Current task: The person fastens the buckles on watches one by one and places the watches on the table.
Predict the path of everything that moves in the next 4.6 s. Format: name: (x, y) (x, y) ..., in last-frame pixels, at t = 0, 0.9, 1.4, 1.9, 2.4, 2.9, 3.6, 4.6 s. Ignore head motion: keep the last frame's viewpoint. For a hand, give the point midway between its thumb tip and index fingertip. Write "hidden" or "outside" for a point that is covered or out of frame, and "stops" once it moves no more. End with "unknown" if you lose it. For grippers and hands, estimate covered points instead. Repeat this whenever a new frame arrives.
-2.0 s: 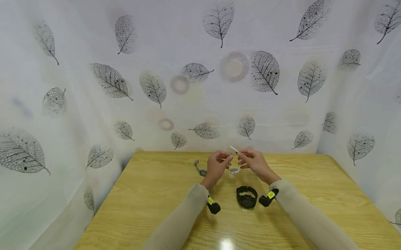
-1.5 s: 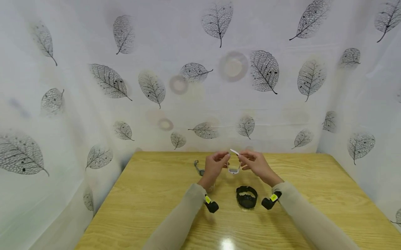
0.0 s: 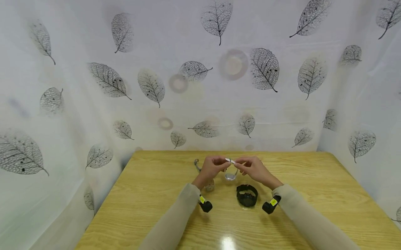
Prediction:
right hand: (234, 164) (234, 161) (233, 163) (232, 163) (231, 164) (231, 167) (232, 165) (228, 158)

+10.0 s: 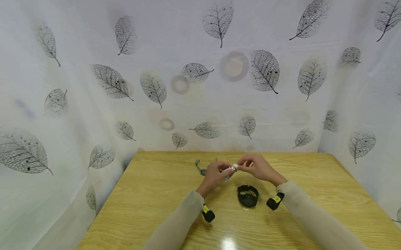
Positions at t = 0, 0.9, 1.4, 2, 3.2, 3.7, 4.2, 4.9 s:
white watch: (229, 177) (229, 178) (229, 180) (229, 179) (229, 179) (230, 175) (229, 169) (231, 170)
left hand: (234, 169) (234, 170) (235, 170) (234, 169) (234, 167) (232, 162) (227, 157) (228, 158)

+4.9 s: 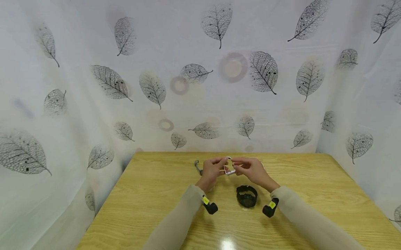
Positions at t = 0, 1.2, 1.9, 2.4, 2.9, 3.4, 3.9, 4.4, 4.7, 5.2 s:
left hand: (227, 158) (231, 166) (232, 168) (233, 168) (233, 168) (234, 168) (234, 168) (229, 164) (225, 162) (214, 158)

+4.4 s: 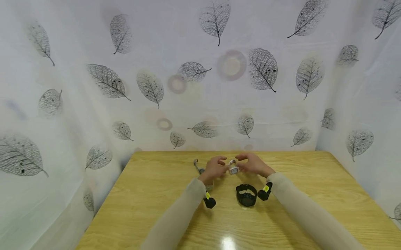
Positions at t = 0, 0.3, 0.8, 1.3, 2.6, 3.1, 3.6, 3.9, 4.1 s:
left hand: (228, 163) (224, 161) (213, 157) (202, 156) (198, 162) stops
right hand: (236, 161) (235, 159) (231, 158) (222, 158) (208, 163) (207, 164) (206, 165) (207, 163) (207, 161)

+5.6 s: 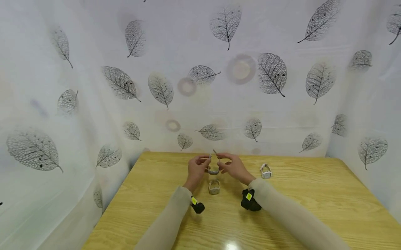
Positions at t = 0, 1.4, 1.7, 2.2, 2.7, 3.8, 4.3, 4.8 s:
left hand: (210, 158) (212, 160) (212, 160) (213, 162) (214, 162) stops

